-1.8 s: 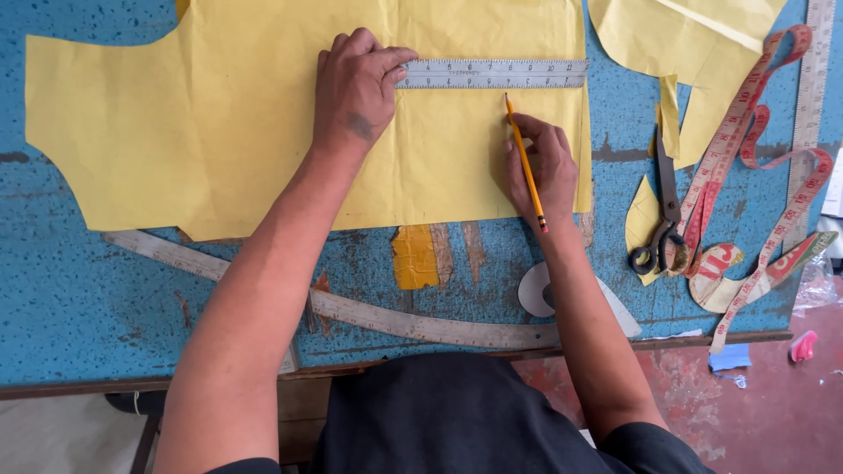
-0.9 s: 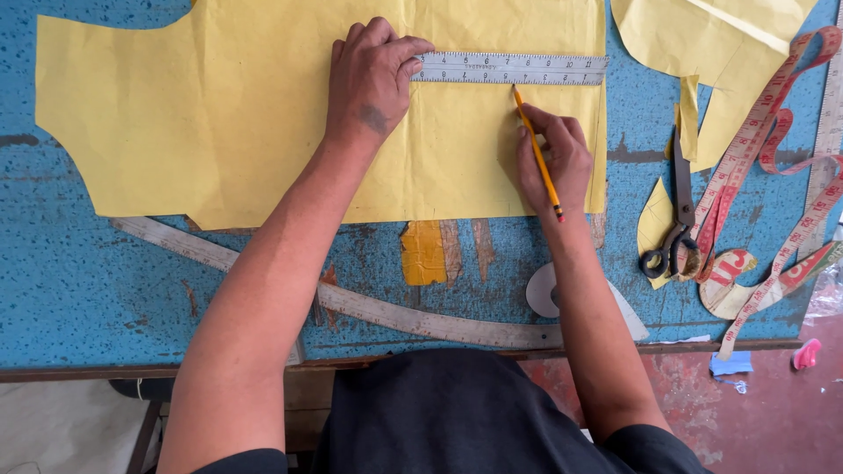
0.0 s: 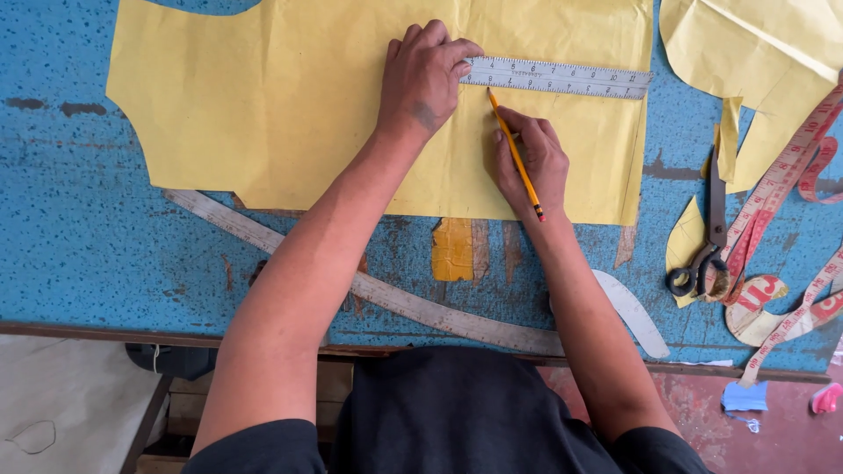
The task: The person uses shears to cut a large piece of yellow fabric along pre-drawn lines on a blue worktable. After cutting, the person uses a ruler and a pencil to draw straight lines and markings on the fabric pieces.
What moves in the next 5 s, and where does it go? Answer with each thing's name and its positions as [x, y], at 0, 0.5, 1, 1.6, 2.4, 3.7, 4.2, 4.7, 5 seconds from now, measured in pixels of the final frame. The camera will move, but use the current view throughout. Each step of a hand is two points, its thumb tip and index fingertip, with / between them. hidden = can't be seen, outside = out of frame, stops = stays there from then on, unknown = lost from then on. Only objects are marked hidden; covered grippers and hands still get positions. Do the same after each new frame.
straight steel ruler: [529, 75] [527, 75] [528, 73] [528, 72] [531, 71] [456, 111] [461, 136] [460, 134] [454, 129]
yellow pencil: [515, 154] [520, 156] [510, 153] [508, 150] [480, 153] [510, 153] [508, 152] [499, 252] [508, 195]
left hand: [461, 66]/[479, 54] [461, 66]/[478, 55] [462, 66]/[479, 54] [462, 65]/[478, 55] [464, 66]/[471, 60] [453, 187]/[454, 110] [461, 207]/[460, 131] [461, 209]/[458, 131] [451, 205]/[448, 129]
right hand: [501, 133]/[500, 114] [509, 136]/[507, 117] [496, 132]/[494, 113] [493, 132]/[490, 110] [463, 131]/[460, 108] [494, 130]/[491, 107] [490, 128]/[488, 107] [483, 211]/[477, 189] [487, 177]/[485, 155]

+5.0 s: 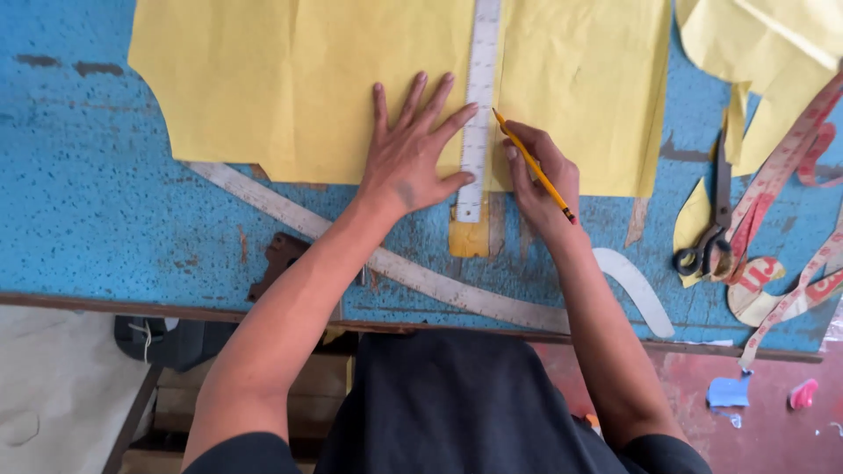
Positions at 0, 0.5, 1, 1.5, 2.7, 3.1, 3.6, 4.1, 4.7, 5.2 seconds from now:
straight steel ruler: [479, 100] [435, 84] [429, 83] [440, 98] [439, 91] [451, 69] [461, 77] [441, 76] [447, 114] [448, 95]
yellow pencil: [533, 165] [503, 106] [498, 101] [496, 103] [537, 220] [522, 180] [528, 163] [520, 147] stops
large yellow bodice pattern piece: [412, 55] [412, 55] [412, 55] [412, 55] [383, 45] [388, 12] [435, 34] stops
left hand: [473, 177]/[473, 100] [440, 167]/[430, 91] [441, 165]/[431, 79] [447, 172]/[447, 89] [444, 164]/[445, 75] [456, 146]/[457, 58] [458, 162]/[417, 137] [417, 169]/[398, 163] [442, 146]/[452, 78] [459, 121]/[449, 44]
right hand: [514, 146]/[511, 125] [481, 88]/[478, 69] [476, 82]/[470, 65] [475, 85]/[468, 65] [506, 193]/[503, 174] [509, 164]/[502, 139] [510, 153]/[509, 122] [503, 136]/[501, 110] stops

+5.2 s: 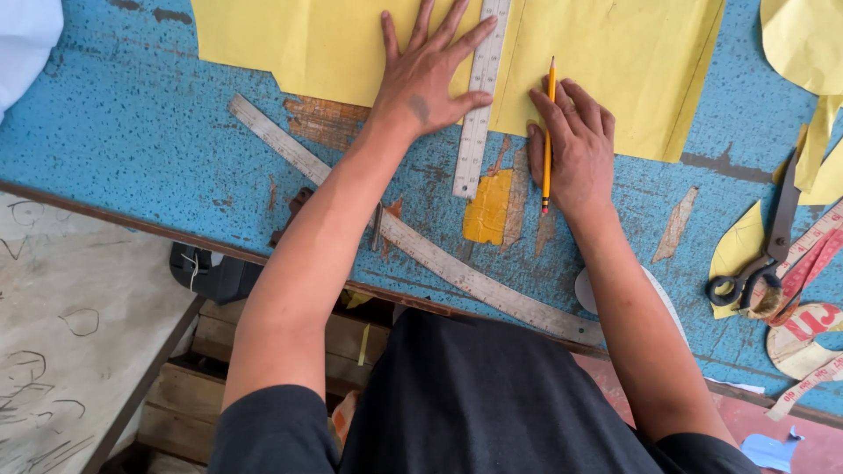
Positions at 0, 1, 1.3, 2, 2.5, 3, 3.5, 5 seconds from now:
straight steel ruler: [485, 74] [491, 93] [491, 93] [492, 93] [494, 88] [497, 89] [495, 87] [580, 63]
yellow pencil: [548, 136] [549, 137] [550, 136] [583, 100] outside outside [706, 20] [675, 35]
left hand: [492, 102]/[493, 20] [500, 95]/[506, 31] [500, 92]/[507, 32] [501, 96]/[505, 32] [501, 98]/[507, 33] [502, 98]/[509, 29] [506, 93]/[509, 26] [586, 80]/outside
right hand: [533, 123]/[535, 94] [534, 125]/[535, 94] [533, 123]/[536, 94] [567, 82]/[560, 46] outside outside [668, 1]/[650, 0] [644, 14]/[633, 8]

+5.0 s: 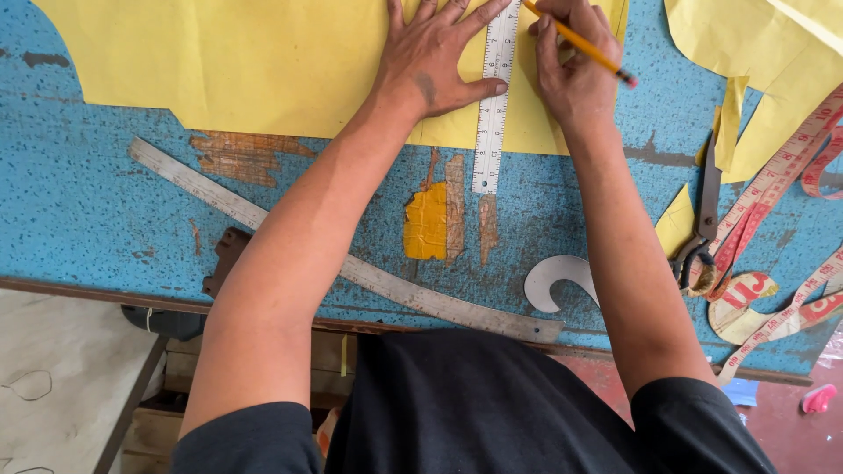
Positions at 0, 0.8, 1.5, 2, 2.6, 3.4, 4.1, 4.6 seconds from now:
straight steel ruler: [497, 72] [498, 54] [517, 119] [508, 123] [509, 128] [514, 136] [514, 127] [515, 140]
yellow pencil: [580, 42] [550, 214] [565, 240] [552, 247] [578, 233] stops
left hand: [506, 88]/outside [502, 92]/outside [520, 151]/[512, 62] [516, 145]/[505, 62] [518, 138]/[502, 56] [519, 140]/[507, 62] [519, 139]/[508, 61] [514, 134]/[494, 68]
right hand: [546, 23]/[535, 17] [517, 169]/[519, 172] [540, 217]/[540, 192] [532, 220]/[536, 195] [560, 211]/[566, 187] stops

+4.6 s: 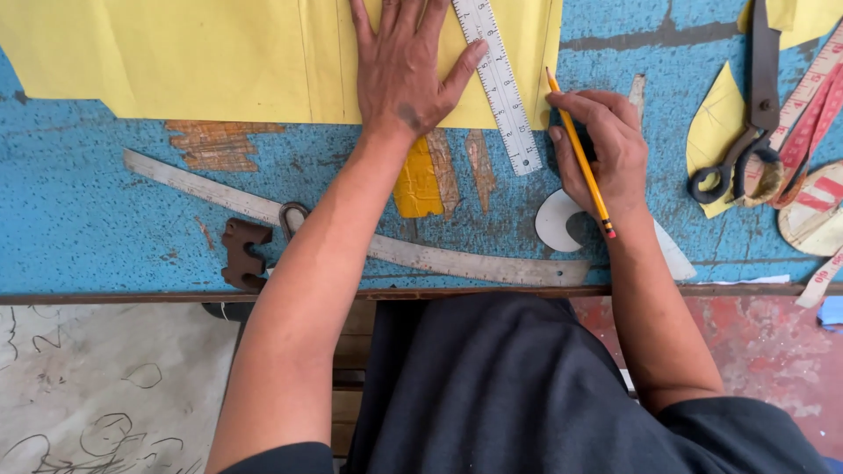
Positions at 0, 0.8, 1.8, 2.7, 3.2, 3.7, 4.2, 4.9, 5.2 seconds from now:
straight steel ruler: [490, 55] [483, 36] [488, 48] [480, 26] [487, 40] [433, 31] [378, 22] outside outside
yellow pencil: [580, 153] [582, 157] [585, 150] outside [569, 66] [651, 206] [547, 112] [430, 12] outside
large yellow bodice pattern piece: [287, 13] [287, 13] [287, 13] [287, 13] [287, 13] [287, 13] [257, 24] [178, 14] [178, 14]
right hand: [560, 125]/[555, 101] [560, 124]/[557, 98] [558, 127]/[558, 97] outside unknown

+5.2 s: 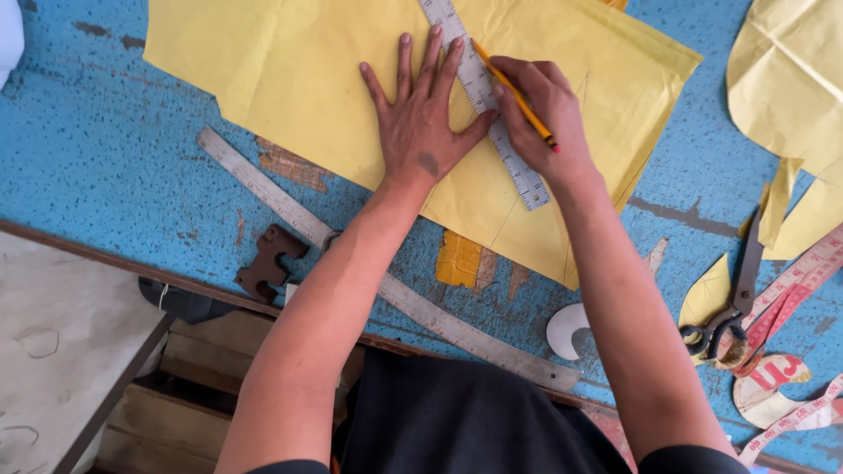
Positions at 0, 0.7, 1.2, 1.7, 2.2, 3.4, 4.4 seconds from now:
straight steel ruler: [482, 92] [495, 88] [496, 90] [496, 89] [496, 89] [500, 88] [514, 173]
yellow pencil: [515, 95] [609, 137] [614, 135] [614, 133] [614, 131] [748, 94] [617, 473]
left hand: [497, 108]/[458, 37] [472, 94]/[437, 85] [474, 98]/[442, 84] [475, 99]/[442, 84] [475, 98]/[442, 85] [476, 99]/[440, 86] [459, 157]/[433, 144]
right hand: [500, 89]/[494, 65] [594, 132]/[603, 100] [602, 127]/[614, 92] [600, 126]/[614, 92] [601, 126]/[613, 90] [712, 92]/[688, 95] [607, 445]/[627, 430]

